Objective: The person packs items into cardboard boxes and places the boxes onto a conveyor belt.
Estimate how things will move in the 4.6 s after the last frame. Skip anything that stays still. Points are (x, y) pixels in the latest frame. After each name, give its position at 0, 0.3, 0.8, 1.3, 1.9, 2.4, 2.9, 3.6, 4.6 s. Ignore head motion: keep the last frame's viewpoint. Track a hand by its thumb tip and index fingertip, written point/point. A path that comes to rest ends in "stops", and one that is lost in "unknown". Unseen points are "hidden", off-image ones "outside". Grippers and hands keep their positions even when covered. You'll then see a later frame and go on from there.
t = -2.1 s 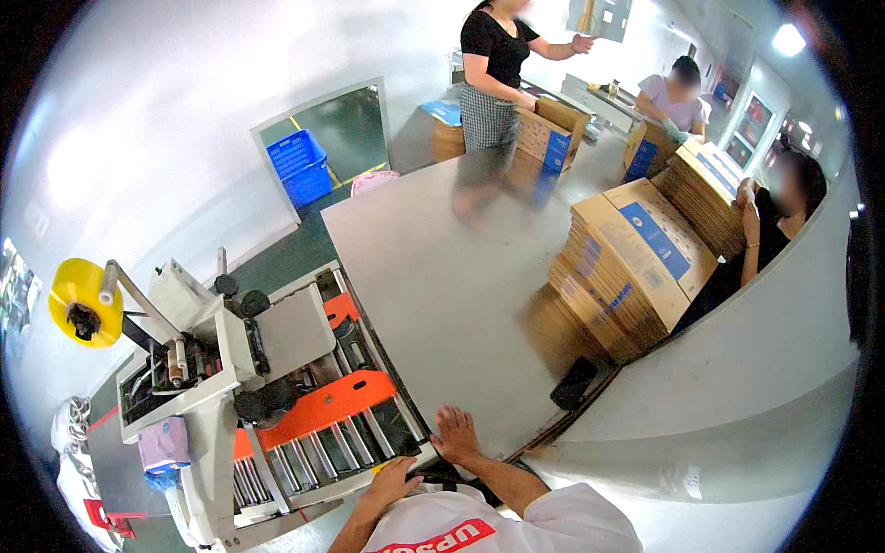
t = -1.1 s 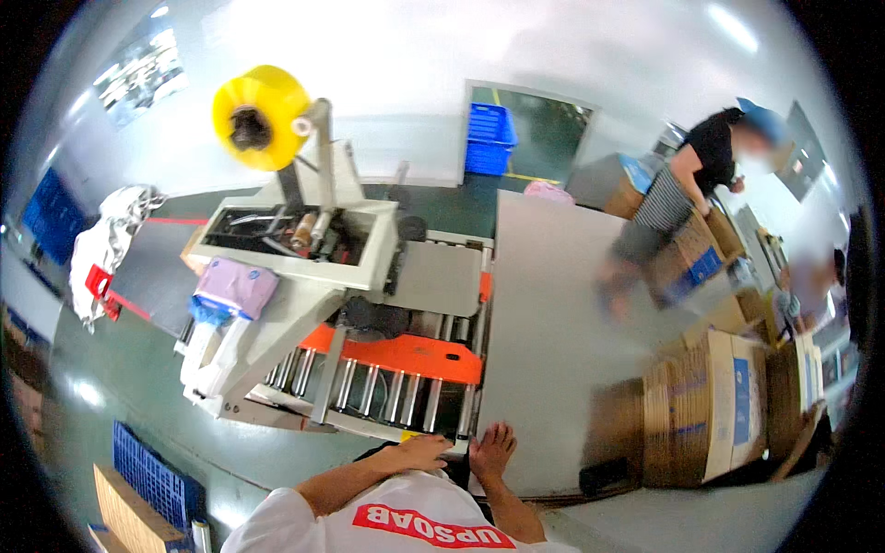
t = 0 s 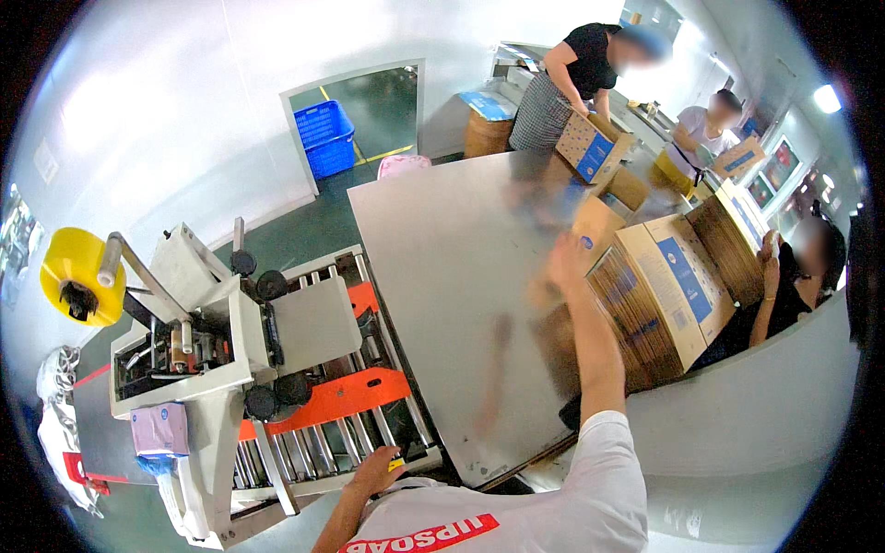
brown cardboard box with blue label: (606, 221) (607, 225) (608, 228) (548, 264) (471, 307) (473, 298) (470, 291) (470, 300) (469, 302)
left hand: (405, 468)/(397, 449) (394, 468)/(383, 452) (399, 463)/(387, 450) (412, 450)/(405, 431) (446, 343)/(407, 294) (452, 332)/(443, 297) (439, 296)/(429, 296) (451, 303)/(418, 270) (443, 343)/(454, 284)
right hand: (555, 252)/(564, 235) (609, 221)/(617, 206) (607, 218)/(608, 219) (532, 255)/(541, 253) (515, 263)/(534, 242) (539, 304)/(531, 292) (518, 276)/(530, 255) (488, 293)/(508, 272) (495, 309)/(526, 265)

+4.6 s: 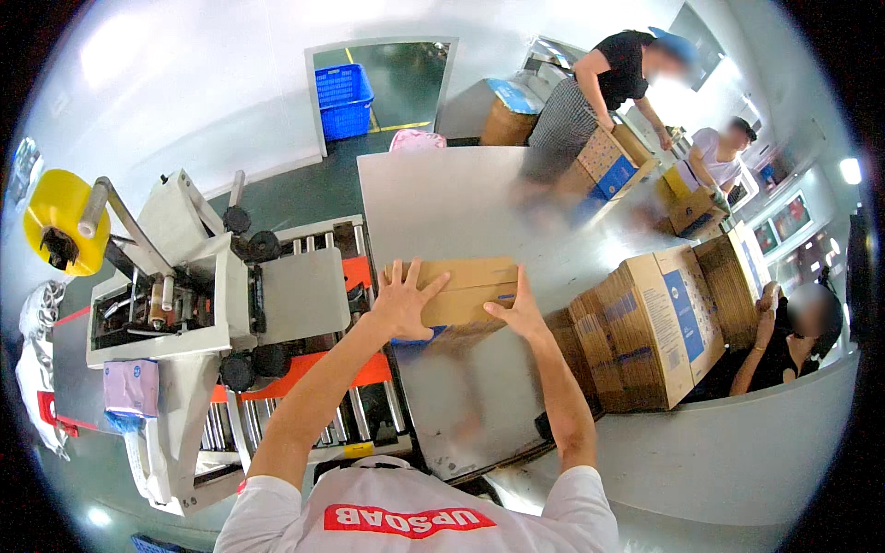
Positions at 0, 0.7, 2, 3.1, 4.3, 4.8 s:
brown cardboard box with blue label: (460, 296) (443, 299) (123, 350) stops
left hand: (427, 334)/(447, 275) (417, 330)/(435, 273) (414, 375)/(404, 331) (384, 494)/(374, 474) outside (200, 549)/(193, 544)
right hand: (485, 306)/(522, 265) (474, 326)/(481, 260) (403, 339)/(430, 296) (417, 426)/(429, 402) (244, 538)/(252, 530) (164, 514)/(166, 510)

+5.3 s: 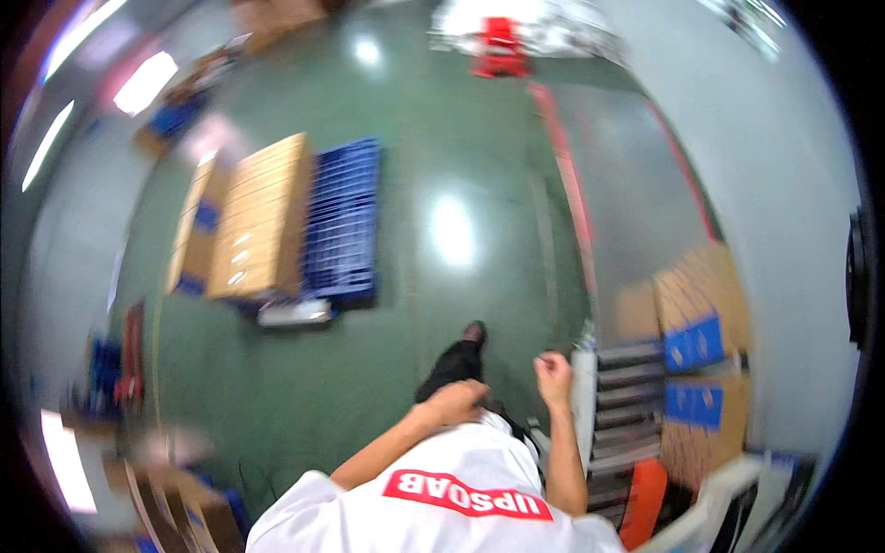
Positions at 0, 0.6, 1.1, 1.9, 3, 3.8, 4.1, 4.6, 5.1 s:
brown cardboard box with blue label: (705, 426) (705, 426) (711, 430) (707, 436) (690, 315) (636, 241) (632, 226) (636, 221) (636, 210)
brown cardboard box with blue label: (701, 310) (701, 310) (701, 310) (695, 316) (624, 169) (625, 169) (622, 162) (629, 158) (635, 155)
left hand: (482, 413)/(488, 390) (508, 276)/(523, 262) (669, 255)/(712, 245) (675, 268)/(720, 271) (594, 186)/(603, 144) (579, 180)/(616, 164) (584, 183)/(616, 163) (587, 185)/(618, 167) (581, 180)/(614, 155)
right hand: (539, 361)/(543, 358) (596, 343)/(608, 343) (697, 401)/(743, 374) (697, 411)/(725, 380) (662, 313)/(677, 282) (676, 225)/(696, 249) (665, 210)/(683, 228) (653, 212)/(678, 244) (631, 209)/(644, 234)

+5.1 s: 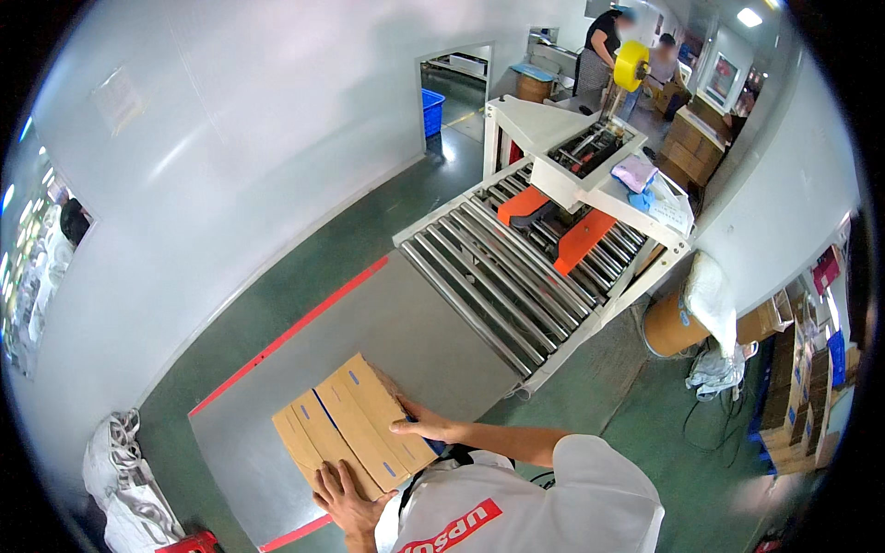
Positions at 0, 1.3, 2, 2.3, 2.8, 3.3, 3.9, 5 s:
brown cardboard box with blue label: (379, 419) (392, 400) (381, 409) (379, 409) (369, 404) (359, 398) stops
brown cardboard box with blue label: (324, 445) (322, 454) (312, 454) (313, 448) (319, 451) (366, 466) (366, 466) hidden
left hand: (399, 492)/(338, 469) (403, 480)/(363, 436) (403, 489)/(363, 443) (403, 486)/(364, 444) (406, 479)/(368, 439) (445, 472)/(424, 446) (509, 467)/(507, 446) (507, 469)/(504, 456)
right hand: (392, 429)/(391, 397) (394, 443)/(383, 411) (386, 446)/(376, 415) (388, 448)/(379, 417) (379, 441)/(376, 417) (405, 456)/(402, 446) (486, 445)/(489, 438) (471, 463)/(473, 451)

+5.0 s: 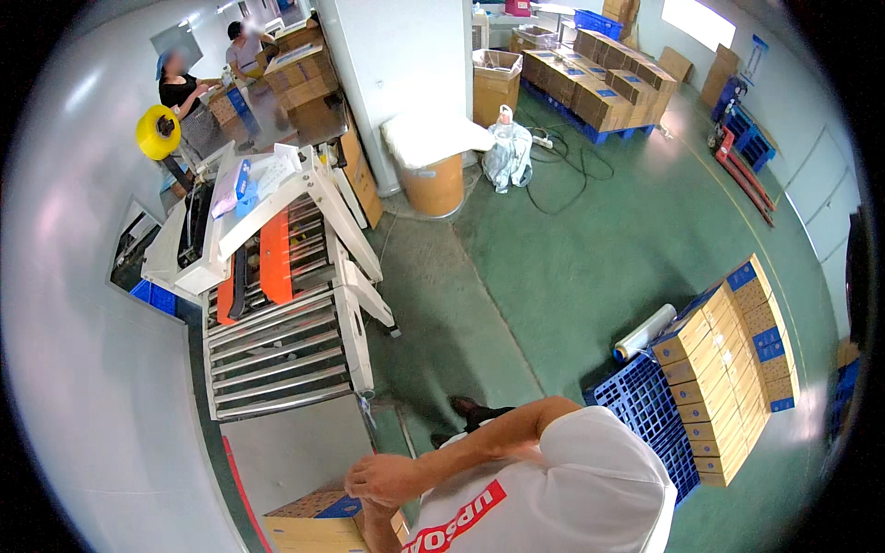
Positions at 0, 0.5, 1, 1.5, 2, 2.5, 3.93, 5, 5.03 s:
left hand: (399, 466)/(386, 463) (401, 477)/(391, 474) (418, 487)/(411, 483) (396, 479)/(390, 477) (431, 396)/(426, 397) (447, 313)/(444, 316) (400, 138)/(403, 146) (342, 114)/(350, 124) (342, 116)/(349, 125)
right hand: (366, 498)/(355, 492) (377, 530)/(364, 522) outside (358, 537)/(357, 539) (391, 404)/(386, 411) (388, 273)/(390, 281) (357, 116)/(358, 122) (298, 116)/(299, 117) (296, 115)/(297, 116)

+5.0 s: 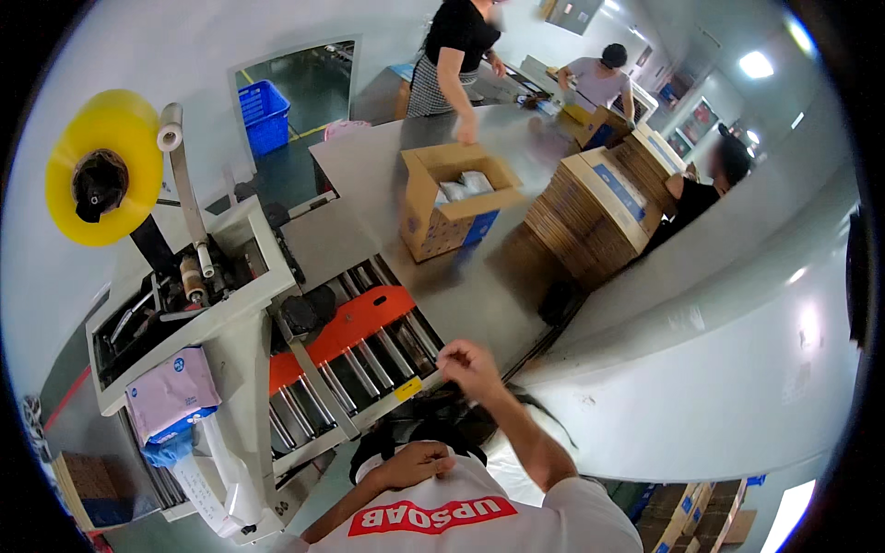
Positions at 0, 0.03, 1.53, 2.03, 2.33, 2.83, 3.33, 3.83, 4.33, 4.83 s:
brown cardboard box with blue label: (456, 202) (456, 202) (484, 231) (482, 233) (476, 238) stops
left hand: (453, 462)/(442, 469) (453, 458)/(443, 465) (448, 278)/(416, 227) (456, 281)/(445, 250) (434, 258)/(421, 245) (432, 258)/(403, 242) (436, 256)/(410, 242) (422, 251)/(406, 254) stops
right hand: (439, 360)/(439, 358) (446, 345)/(447, 343) (518, 238)/(526, 225) (544, 242)/(514, 242) (510, 247)/(508, 237) (485, 246)/(481, 186) (473, 268)/(478, 240) (497, 232)/(504, 212) (497, 230)/(499, 215) (494, 268)/(494, 216)

